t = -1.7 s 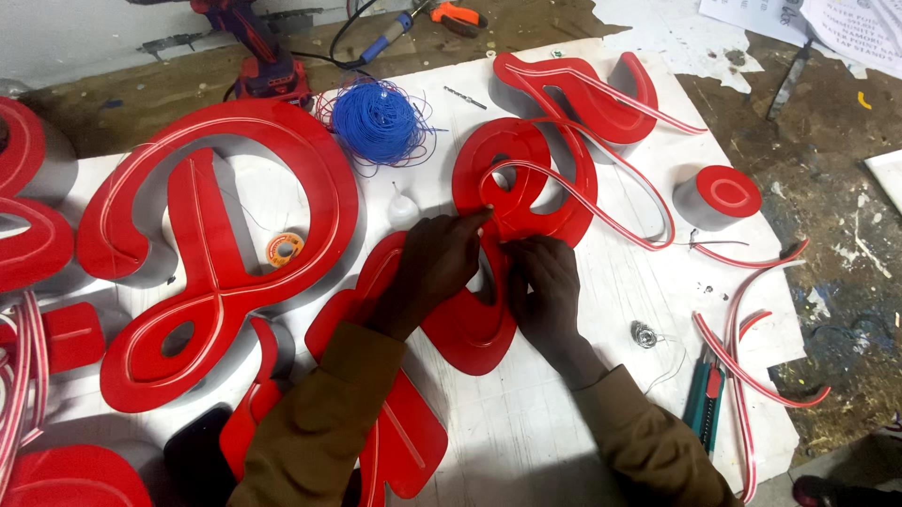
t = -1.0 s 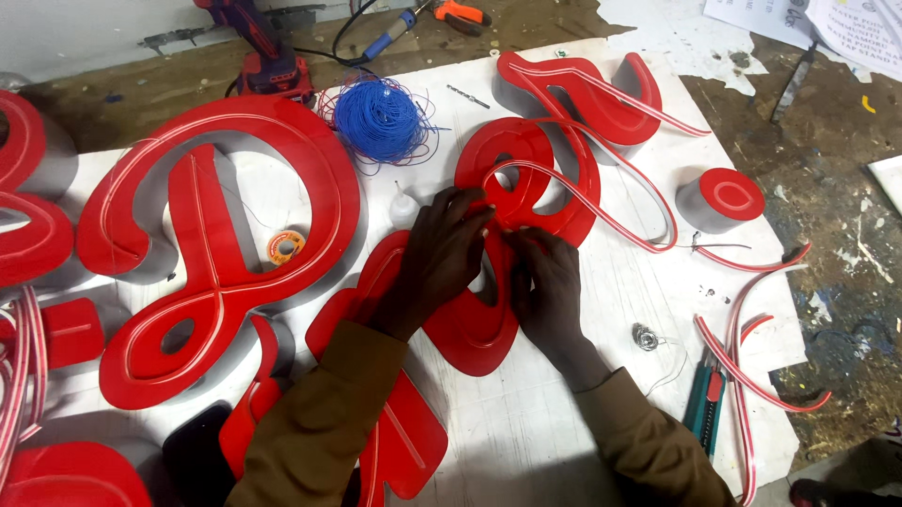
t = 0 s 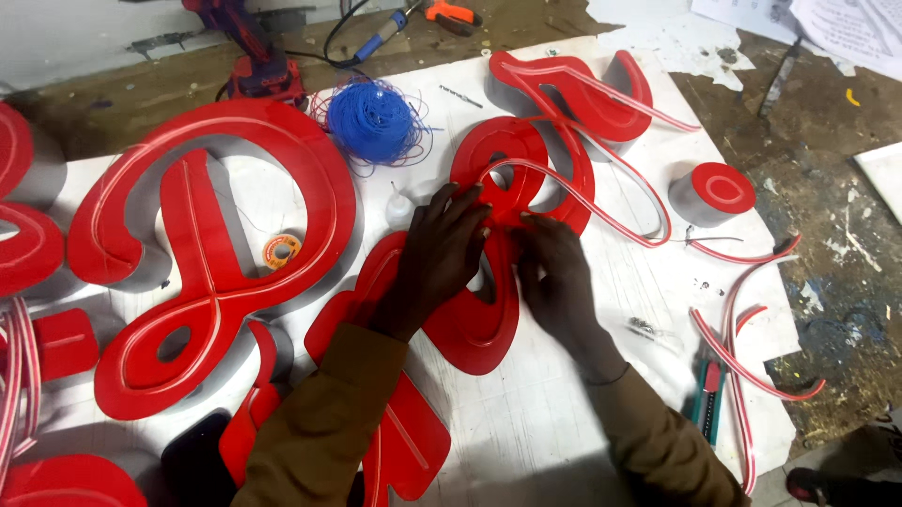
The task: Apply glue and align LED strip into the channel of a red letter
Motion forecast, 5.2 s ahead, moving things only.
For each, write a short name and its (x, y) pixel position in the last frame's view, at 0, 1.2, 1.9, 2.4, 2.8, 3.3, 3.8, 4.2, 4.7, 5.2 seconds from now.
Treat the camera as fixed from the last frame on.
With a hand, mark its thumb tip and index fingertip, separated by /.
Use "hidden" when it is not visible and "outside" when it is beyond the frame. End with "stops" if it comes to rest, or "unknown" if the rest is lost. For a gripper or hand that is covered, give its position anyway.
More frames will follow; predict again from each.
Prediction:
long red and white LED strip: (648, 244) (644, 245) (642, 242) (645, 241) (647, 240) (648, 241) (648, 238) (643, 231) (639, 230) (638, 222)
left hand: (489, 225)/(489, 212) (479, 224)/(484, 200) (460, 198)/(482, 183) (455, 192)/(490, 178) (451, 194)/(492, 180) (480, 188)/(478, 190) stops
right hand: (525, 254)/(510, 233) (530, 165)/(517, 153) (521, 158)/(513, 148) (522, 155)/(513, 149) (524, 156)/(513, 153) (522, 159)/(513, 153) (517, 159)/(508, 153) (510, 146)/(499, 144) (503, 154)/(496, 144) (506, 145)/(496, 137)

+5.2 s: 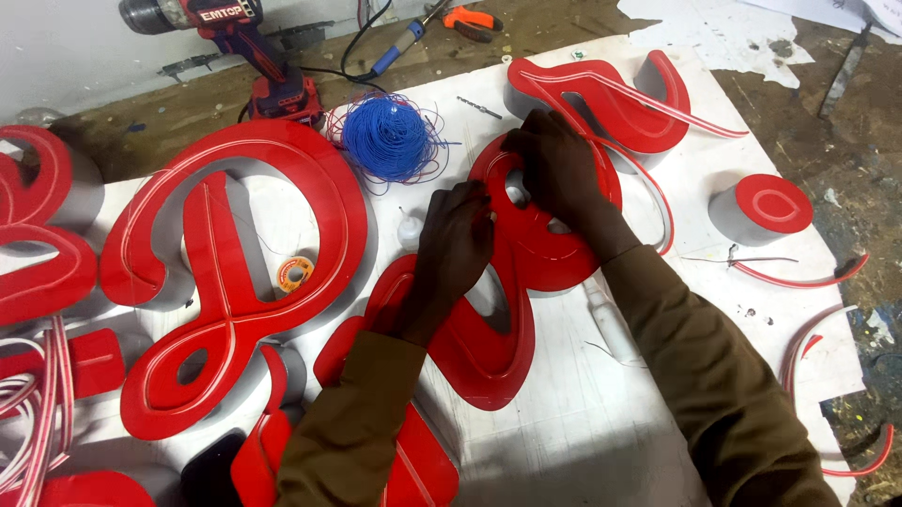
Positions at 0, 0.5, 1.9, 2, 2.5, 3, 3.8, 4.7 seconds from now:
long red and white LED strip: (668, 242) (672, 224) (638, 255) (640, 263) (678, 219) (683, 222) (678, 218) (628, 259)
left hand: (495, 211)/(491, 203) (495, 213)/(493, 203) (493, 211)/(492, 202) (491, 212)/(492, 200) (496, 211)/(490, 201) (494, 215)/(482, 166) (497, 215)/(485, 169) (494, 218)/(486, 174)
right hand: (523, 158)/(512, 150) (517, 149)/(506, 142) (563, 158)/(558, 145) (601, 124)/(607, 99) (545, 157)/(534, 141) (546, 146)/(524, 134) (536, 147)/(525, 137) (535, 141)/(518, 141)

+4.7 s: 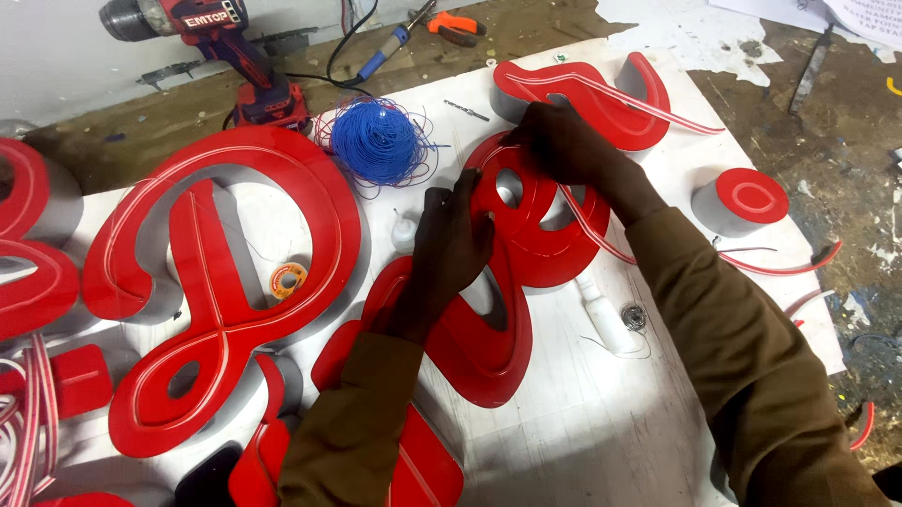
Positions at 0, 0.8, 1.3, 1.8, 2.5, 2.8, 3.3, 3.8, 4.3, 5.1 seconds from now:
long red and white LED strip: (617, 255) (619, 257) (619, 257) (616, 255) (614, 254) (614, 253) (614, 253) (611, 251) (613, 244) (608, 228)
left hand: (485, 219)/(476, 176) (488, 217)/(479, 175) (486, 216)/(477, 176) (484, 200)/(482, 159) (484, 191)/(491, 156) (494, 185)/(497, 150) (495, 182)/(498, 147) (490, 193)/(491, 146) (491, 177)/(494, 146) (485, 175)/(491, 146)
right hand: (522, 143)/(505, 143) (524, 141)/(500, 142) (530, 139)/(503, 143) (527, 142)/(499, 141) (526, 144)/(503, 145) (527, 141)/(503, 144) (529, 144)/(504, 144) (529, 144)/(501, 143) (525, 142)/(501, 136) (529, 144)/(522, 136)

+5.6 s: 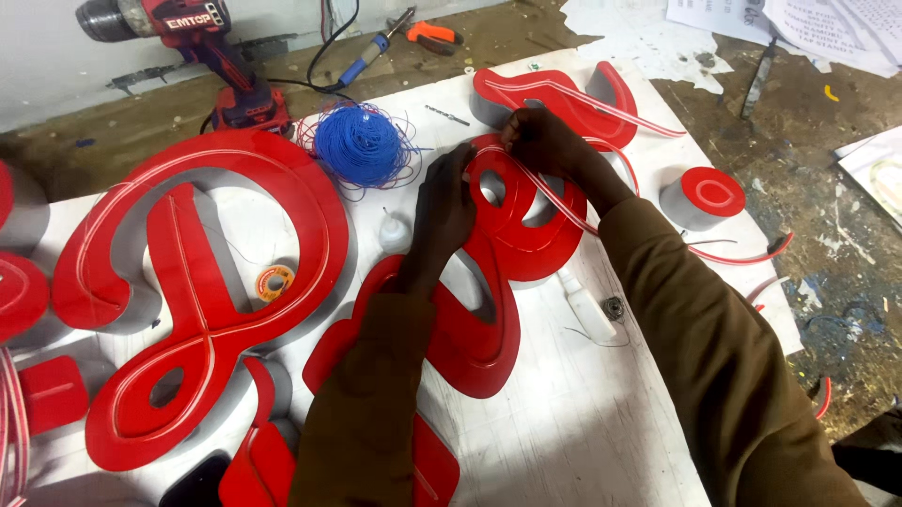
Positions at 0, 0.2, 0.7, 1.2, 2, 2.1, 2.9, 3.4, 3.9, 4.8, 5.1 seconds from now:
long red and white LED strip: (585, 227) (584, 226) (584, 226) (584, 227) (586, 227) (582, 224) (635, 181) (637, 186) (642, 189) (649, 212) (641, 214)
right hand: (506, 149)/(501, 143) (507, 149)/(502, 143) (506, 146)/(497, 139) (506, 142)/(483, 139) (505, 145)/(498, 134) (495, 141)/(495, 136) (476, 145)/(505, 148) (472, 146)/(494, 143) (473, 147)/(496, 142) (508, 150)/(503, 136) (512, 148)/(502, 136)

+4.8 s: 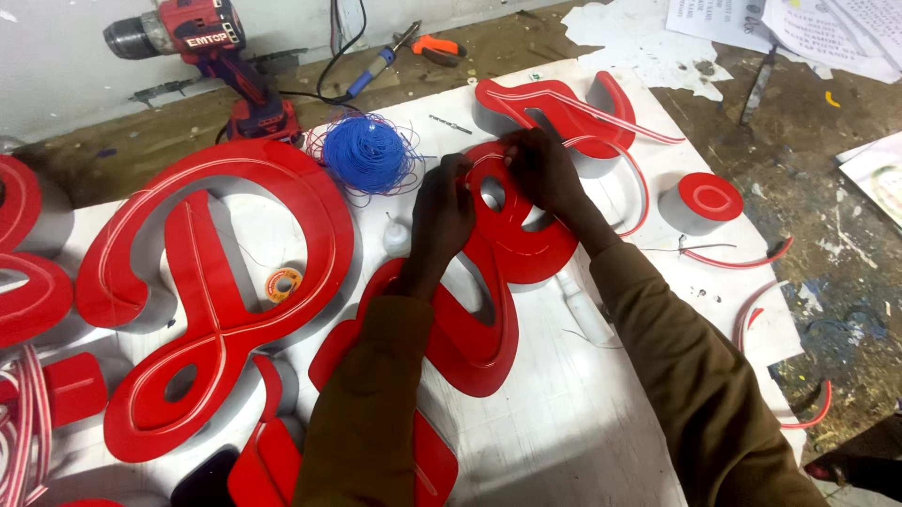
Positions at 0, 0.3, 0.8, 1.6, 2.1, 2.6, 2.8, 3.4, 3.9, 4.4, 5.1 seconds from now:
left hand: (463, 182)/(470, 164) (463, 183)/(471, 164) (463, 181)/(471, 163) (464, 180)/(472, 164) (467, 180)/(472, 163) (466, 179)/(471, 163) (466, 184)/(474, 166) (457, 183)/(463, 160) (460, 182)/(465, 169) (459, 182)/(466, 171) (468, 211)/(471, 183)
right hand: (507, 156)/(502, 143) (511, 153)/(502, 143) (510, 153)/(501, 145) (511, 153)/(500, 143) (511, 149)/(498, 143) (513, 149)/(502, 145) (510, 153)/(500, 147) (514, 152)/(503, 143) (516, 154)/(503, 144) (513, 153)/(502, 144) (564, 227)/(552, 207)

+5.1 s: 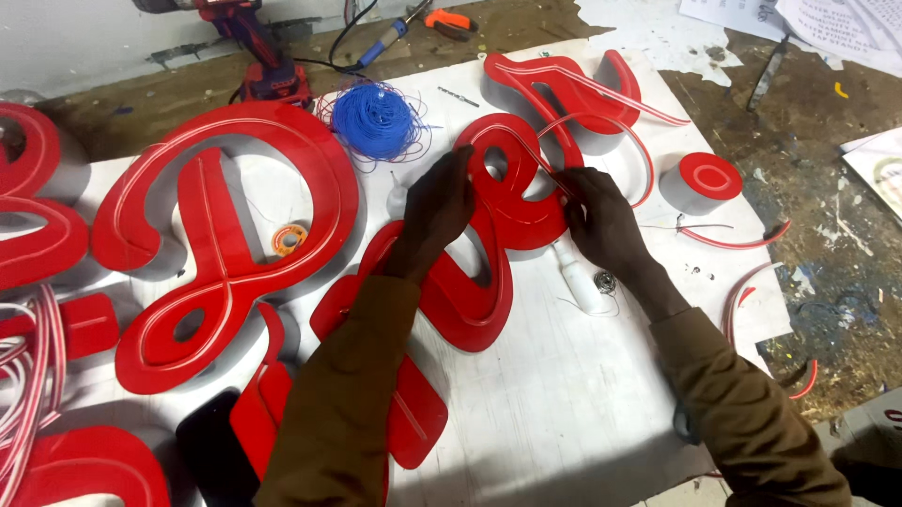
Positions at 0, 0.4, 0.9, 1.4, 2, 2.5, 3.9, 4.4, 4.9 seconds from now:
long red and white LED strip: (648, 192) (603, 210) (641, 302) (561, 326) (561, 347) (568, 347) (567, 339) (570, 343) (571, 350)
left hand: (470, 179)/(475, 152) (471, 262)/(483, 244) (531, 295)/(514, 231) (511, 288)/(505, 227) (501, 276)/(502, 242) (501, 278)/(499, 241) (501, 273)/(498, 236) (504, 275)/(502, 240) (503, 257)/(495, 250)
right hand: (562, 197)/(552, 178) (605, 220)/(608, 195) (538, 254)/(524, 225) (527, 229)/(515, 209) (532, 165)/(519, 152) (529, 163)/(520, 147) (524, 165)/(519, 143) stops

